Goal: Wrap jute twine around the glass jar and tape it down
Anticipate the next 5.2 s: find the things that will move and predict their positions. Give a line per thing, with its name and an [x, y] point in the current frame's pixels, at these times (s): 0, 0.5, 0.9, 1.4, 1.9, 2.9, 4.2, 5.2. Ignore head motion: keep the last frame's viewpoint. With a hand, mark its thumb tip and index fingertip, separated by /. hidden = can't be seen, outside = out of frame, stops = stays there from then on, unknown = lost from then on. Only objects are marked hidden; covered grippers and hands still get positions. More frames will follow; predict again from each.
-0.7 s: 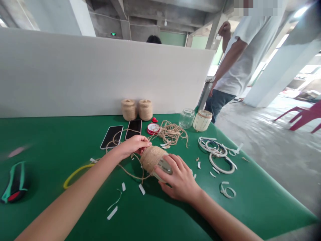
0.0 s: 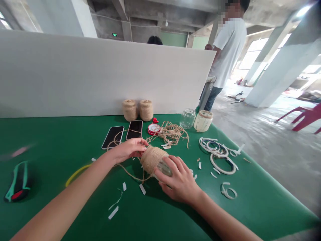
glass jar half wrapped in twine: [156, 162] [155, 163] [155, 163] [156, 164] [156, 163] [156, 162] [157, 163] [162, 158]
left hand: [149, 149]/[149, 146] [152, 147]/[149, 150] [152, 148]/[148, 150] [151, 148]/[147, 149] [152, 145]/[152, 149] [145, 148]/[147, 153] [148, 148]/[152, 149] [156, 166]/[157, 158]
right hand: [163, 180]/[155, 171] [163, 181]/[154, 172] [162, 184]/[153, 174] [162, 184]/[153, 176] [162, 184]/[153, 175] [162, 181]/[154, 172] [163, 181]/[154, 172] [166, 175]/[162, 158]

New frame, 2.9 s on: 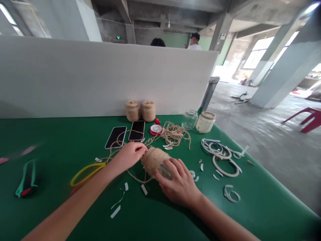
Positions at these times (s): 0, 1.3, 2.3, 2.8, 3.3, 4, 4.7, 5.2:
glass jar half wrapped in twine: [157, 163] [159, 163] [164, 159] stops
left hand: [146, 149]/[149, 154] [149, 149]/[153, 150] [158, 167]/[158, 159] [157, 166]/[164, 158] [157, 167]/[165, 155] [157, 166]/[166, 153] [154, 167]/[164, 155] [150, 167]/[161, 156]
right hand: [163, 182]/[155, 173] [164, 182]/[155, 173] [167, 176]/[163, 159] [166, 173]/[167, 152] [163, 175]/[176, 148] [169, 169]/[174, 151] [165, 176]/[168, 154] [167, 172]/[170, 149]

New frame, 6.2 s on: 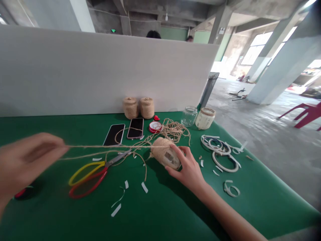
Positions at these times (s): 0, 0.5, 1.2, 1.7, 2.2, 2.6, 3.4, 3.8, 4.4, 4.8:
right hand: [170, 166]/[172, 145] [170, 167]/[172, 145] [169, 169]/[171, 146] [169, 169]/[171, 146] [168, 168]/[174, 144] [173, 167]/[175, 147] [166, 173]/[173, 148] [168, 170]/[172, 149] [168, 174]/[171, 151] [169, 169]/[174, 151]

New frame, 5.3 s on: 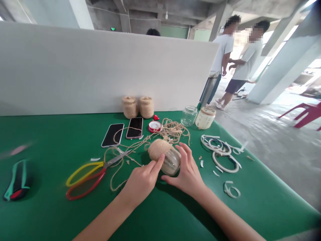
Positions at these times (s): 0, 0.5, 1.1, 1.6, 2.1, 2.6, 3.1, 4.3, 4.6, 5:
right hand: [164, 176]/[176, 147] [169, 168]/[174, 151] [167, 175]/[169, 154] [170, 167]/[176, 146] [170, 173]/[171, 150] [168, 171]/[174, 148] [167, 174]/[173, 148] [169, 168]/[174, 150] [171, 165]/[175, 150] [167, 175]/[171, 152]

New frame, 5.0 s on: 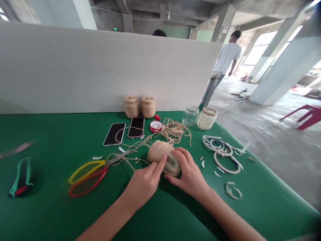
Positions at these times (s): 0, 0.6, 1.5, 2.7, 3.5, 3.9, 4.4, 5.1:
glass jar half wrapped in twine: [165, 156] [167, 156] [170, 152] [169, 154] [168, 154] [167, 155] [166, 157] [167, 155]
right hand: [169, 175]/[172, 152] [171, 165]/[176, 150] [173, 163]/[177, 145] [170, 167]/[179, 148] [174, 162]/[179, 152] [170, 175]/[172, 153] [170, 170]/[175, 152] [170, 172]/[174, 149]

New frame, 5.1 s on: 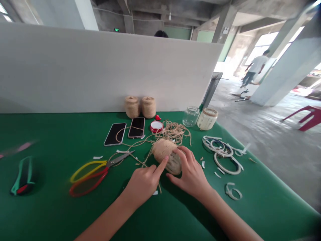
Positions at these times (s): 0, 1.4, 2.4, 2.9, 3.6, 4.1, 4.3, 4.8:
left hand: [154, 172]/[167, 158] [154, 173]/[168, 158] [154, 173]/[167, 158] [156, 176]/[169, 161] stops
right hand: [170, 172]/[174, 150] [176, 161]/[180, 149] [173, 166]/[181, 147] [176, 160]/[183, 146] [171, 169]/[180, 146] [173, 169]/[176, 149] [174, 172]/[175, 150] [174, 163]/[179, 148]

